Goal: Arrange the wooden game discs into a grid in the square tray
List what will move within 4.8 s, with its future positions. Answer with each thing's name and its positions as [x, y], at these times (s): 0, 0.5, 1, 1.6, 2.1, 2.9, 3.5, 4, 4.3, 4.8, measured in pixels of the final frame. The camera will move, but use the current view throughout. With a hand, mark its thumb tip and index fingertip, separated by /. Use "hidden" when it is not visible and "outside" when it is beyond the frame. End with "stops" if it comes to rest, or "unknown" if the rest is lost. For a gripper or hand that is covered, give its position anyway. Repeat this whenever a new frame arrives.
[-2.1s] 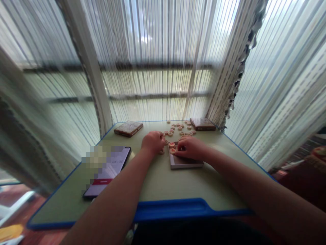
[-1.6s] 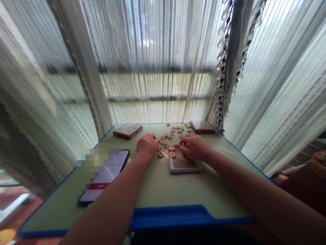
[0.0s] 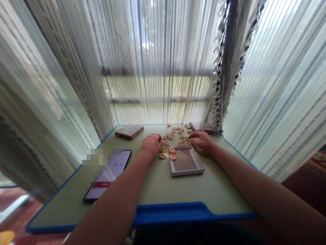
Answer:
right hand: [192, 139]/[189, 139] [191, 140]/[187, 141] [188, 142]/[184, 142] [188, 138]/[187, 141] [194, 141]/[186, 136] [191, 137]/[186, 133] [188, 140]/[186, 140] [192, 135]/[190, 134] [193, 135]/[189, 132] [190, 135]/[187, 131]

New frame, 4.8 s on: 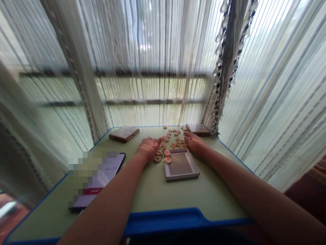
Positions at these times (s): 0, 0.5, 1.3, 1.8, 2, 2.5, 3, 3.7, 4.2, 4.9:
wooden disc with red character: hidden hidden hidden hidden hidden hidden [189, 137] [175, 158] [175, 161] [170, 159]
left hand: [159, 144]/[159, 143] [160, 143]/[159, 144] [164, 139]/[161, 143] [164, 140]/[161, 144] [163, 141]/[161, 144] [153, 144]/[157, 143] [159, 148]/[163, 148] stops
right hand: [186, 137]/[184, 133] [193, 140]/[185, 135] [187, 138]/[184, 132] [186, 137]/[183, 134] [188, 139]/[183, 137] [188, 141]/[187, 141] [187, 141]/[187, 139] [177, 162]/[175, 158] [175, 165]/[179, 162] [170, 162]/[172, 159]

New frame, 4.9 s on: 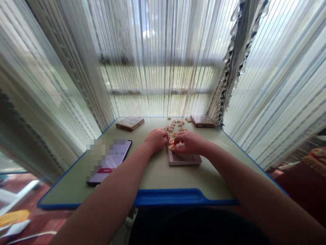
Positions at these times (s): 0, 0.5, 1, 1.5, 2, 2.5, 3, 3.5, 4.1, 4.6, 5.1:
wooden disc with red character: hidden hidden hidden hidden hidden hidden hidden [177, 130] [183, 133] [180, 149] [177, 154]
left hand: [166, 137]/[167, 139] [166, 137]/[167, 139] [166, 137]/[167, 139] [166, 137]/[167, 139] [166, 137]/[167, 139] [161, 128]/[162, 128] [163, 125]/[160, 133] [163, 125]/[159, 133] [163, 129]/[163, 131] [164, 133]/[163, 135] [163, 134]/[163, 135]
right hand: [174, 149]/[176, 147] [173, 149]/[175, 147] [172, 149]/[172, 149] [172, 149]/[172, 148] [173, 148]/[174, 147] [176, 139]/[173, 135] [178, 127]/[173, 126] [177, 131]/[176, 130] [183, 133]/[183, 131] [179, 151]/[180, 149] [179, 153]/[178, 152]

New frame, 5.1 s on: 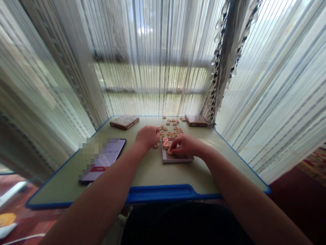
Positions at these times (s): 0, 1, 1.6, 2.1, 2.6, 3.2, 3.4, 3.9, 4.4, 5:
left hand: [157, 133]/[157, 134] [160, 137]/[161, 138] [161, 138]/[162, 139] stops
right hand: [172, 151]/[172, 150] [169, 153]/[171, 152] [168, 154]/[171, 152] [166, 154]/[170, 154] [168, 152]/[169, 153] [170, 151]/[172, 153] [173, 146]/[173, 148] [172, 145]/[168, 145] stops

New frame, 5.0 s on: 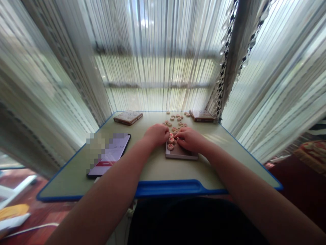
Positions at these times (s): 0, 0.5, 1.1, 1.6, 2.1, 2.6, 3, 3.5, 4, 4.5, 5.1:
left hand: [168, 133]/[166, 135] [169, 133]/[166, 135] [169, 133]/[167, 135] [169, 133]/[167, 135] [168, 133]/[166, 135] [168, 133]/[166, 135] [168, 133]/[166, 135] [164, 130]/[165, 130] [161, 131]/[165, 130] stops
right hand: [178, 140]/[173, 139] [177, 144]/[175, 143] [175, 149]/[172, 148] [173, 149]/[171, 148] [173, 149]/[173, 147] [174, 149]/[172, 148] [176, 141]/[175, 141] [185, 130]/[183, 130] [188, 130]/[185, 129] stops

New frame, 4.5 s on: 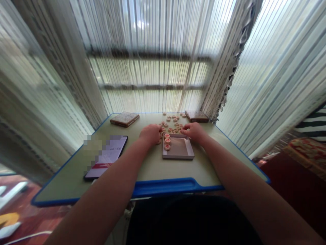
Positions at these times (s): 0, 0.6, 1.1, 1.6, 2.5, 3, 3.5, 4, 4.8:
left hand: [159, 132]/[162, 133] [157, 132]/[161, 130] [157, 131]/[162, 128] [163, 126]/[160, 128] [162, 128]/[158, 125] [165, 130]/[162, 131] [165, 130]/[162, 132] [165, 128]/[165, 127] [167, 128]/[164, 133]
right hand: [182, 131]/[183, 131] [183, 130]/[182, 129] [184, 127]/[183, 127] [188, 132]/[182, 130] [184, 131]/[181, 131] [181, 132]/[182, 131] [181, 129]/[182, 128] [183, 131]/[183, 130] [189, 125]/[188, 121]

